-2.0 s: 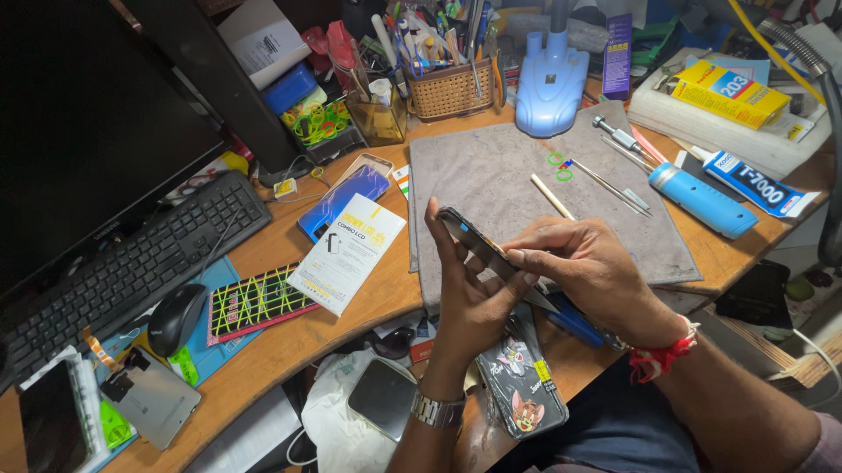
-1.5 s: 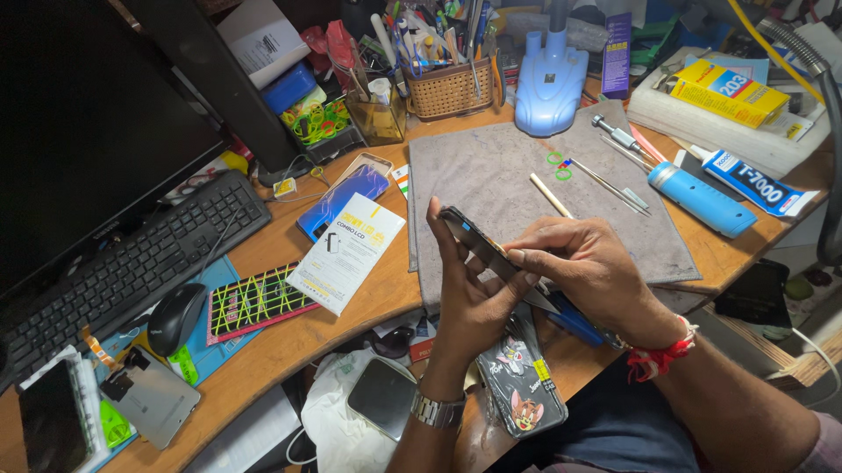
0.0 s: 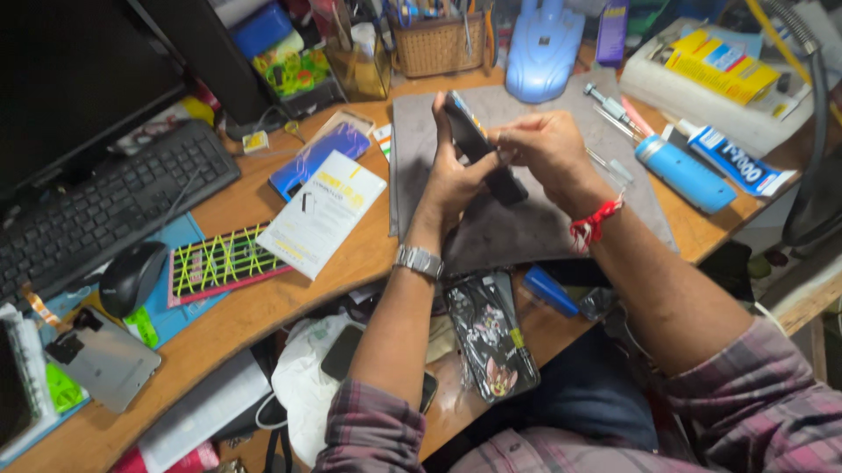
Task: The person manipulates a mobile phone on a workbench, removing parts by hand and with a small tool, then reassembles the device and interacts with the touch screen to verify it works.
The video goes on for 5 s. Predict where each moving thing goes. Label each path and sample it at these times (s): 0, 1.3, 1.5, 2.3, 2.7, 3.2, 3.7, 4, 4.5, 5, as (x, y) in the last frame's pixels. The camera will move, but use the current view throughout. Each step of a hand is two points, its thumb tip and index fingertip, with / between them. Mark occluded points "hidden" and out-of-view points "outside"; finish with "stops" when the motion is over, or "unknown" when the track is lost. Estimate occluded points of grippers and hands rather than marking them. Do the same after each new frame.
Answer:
black Vivo smartphone with printed screen film: (483, 147) (482, 150) (481, 149) (522, 122) (520, 127) (492, 138) (460, 138) stops
left hand: (505, 152)/(440, 91) (508, 155)/(434, 94) (506, 155)/(435, 97) (526, 188)/(500, 137) (522, 190)/(502, 140) (449, 154)/(511, 153) (427, 159)/(477, 150) stops
right hand: (499, 134)/(492, 138) (494, 136)/(487, 137) (495, 133)/(488, 135) (535, 121)/(525, 114) (533, 128)/(522, 115) (505, 137)/(496, 131) (497, 157)/(485, 134) (470, 205)/(475, 142) (466, 205)/(479, 143) (471, 206)/(475, 152)

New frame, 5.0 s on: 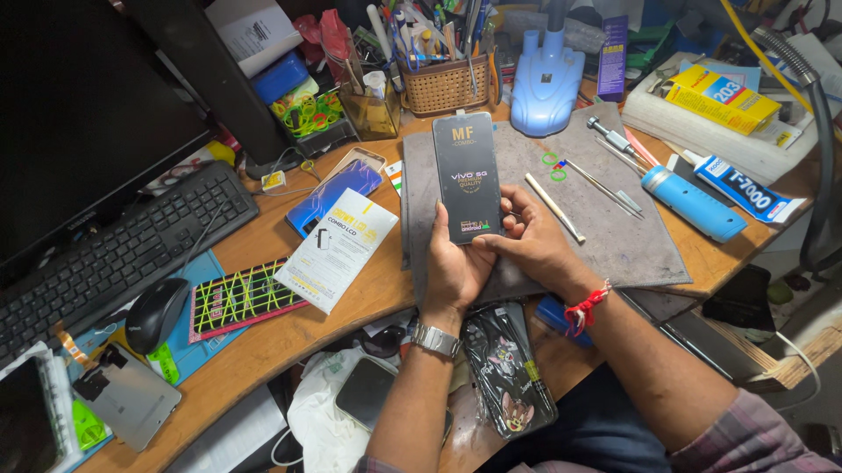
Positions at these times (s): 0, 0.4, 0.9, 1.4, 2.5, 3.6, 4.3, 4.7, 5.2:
left hand: (433, 203)/(488, 193) (429, 203)/(487, 192) (432, 201)/(486, 189) (440, 204)/(493, 187) (438, 208)/(489, 185) (437, 209)/(483, 191) (428, 211)/(475, 185) (428, 212)/(473, 184) (436, 210)/(483, 181)
right hand: (480, 244)/(482, 192) (485, 239)/(488, 193) (487, 242)/(494, 190) (491, 241)/(504, 186) (485, 243)/(505, 180) (495, 243)/(508, 180) (495, 230)/(514, 197) (500, 226)/(498, 204) (507, 224)/(505, 197)

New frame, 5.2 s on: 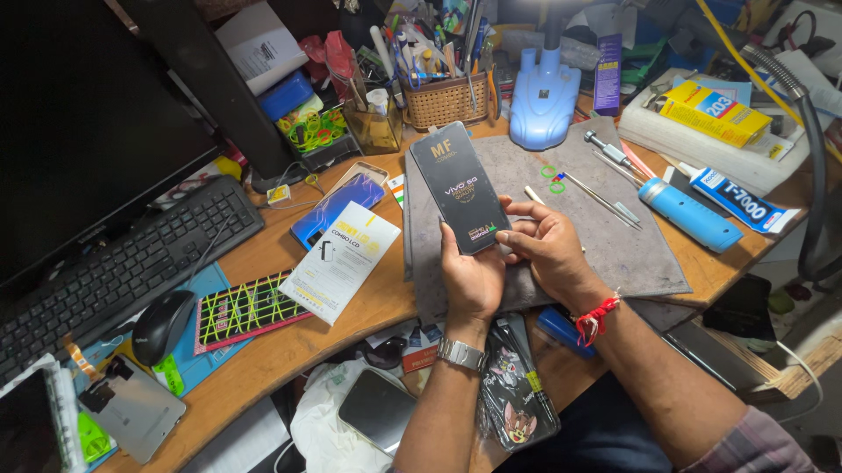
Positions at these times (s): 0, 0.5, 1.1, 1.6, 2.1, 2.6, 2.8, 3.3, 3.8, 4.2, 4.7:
left hand: (436, 222)/(481, 194) (436, 221)/(490, 202) (432, 221)/(485, 201) (434, 221)/(487, 203) (433, 221)/(486, 205) (435, 221)/(490, 203) (435, 221)/(488, 203) (440, 219)/(484, 198) (446, 218)/(492, 202) (445, 221)/(484, 196) (453, 218)/(501, 204)
right hand: (505, 236)/(503, 209) (503, 239)/(510, 202) (500, 244)/(508, 204) (494, 245)/(506, 206) (496, 248)/(507, 206) (494, 245)/(515, 203) (493, 243)/(515, 203) (521, 220)/(534, 199) (473, 158)/(476, 117) (461, 165)/(491, 123) (444, 170)/(497, 119)

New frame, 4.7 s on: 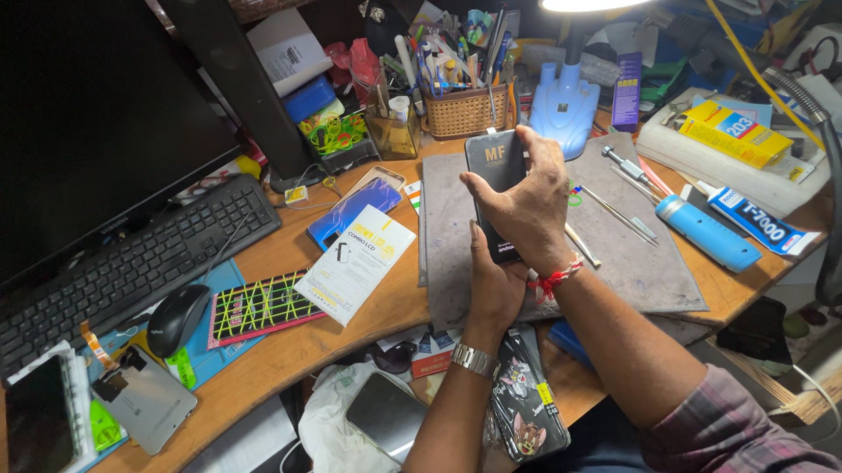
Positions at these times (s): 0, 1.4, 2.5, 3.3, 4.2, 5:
black Vivo smartphone with printed screen film: (497, 194) (484, 199) stops
left hand: (472, 224)/(520, 213) (456, 227)/(508, 210) stops
right hand: (467, 176)/(522, 128) (509, 261)/(512, 205) (506, 263)/(511, 199) (513, 263)/(513, 190) (508, 267)/(521, 190) (507, 268)/(527, 194)

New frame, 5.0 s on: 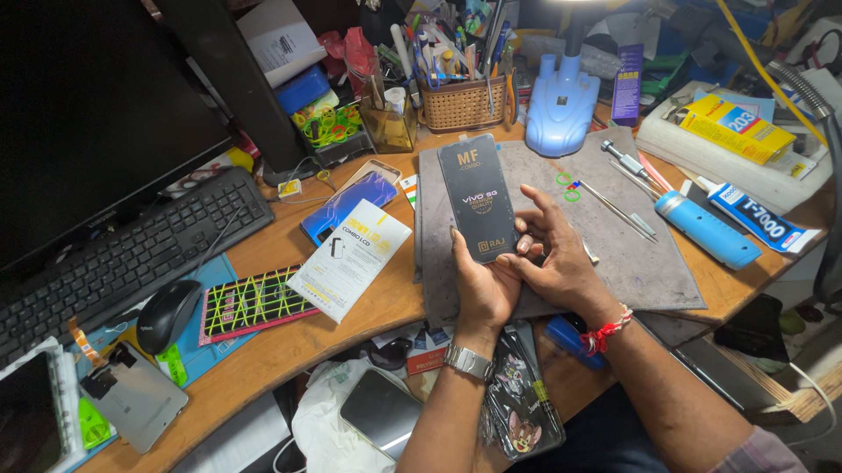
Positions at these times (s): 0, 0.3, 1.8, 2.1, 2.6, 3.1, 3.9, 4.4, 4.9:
right hand: (504, 264)/(525, 188) (521, 251)/(536, 186) (516, 247)/(527, 195) stops

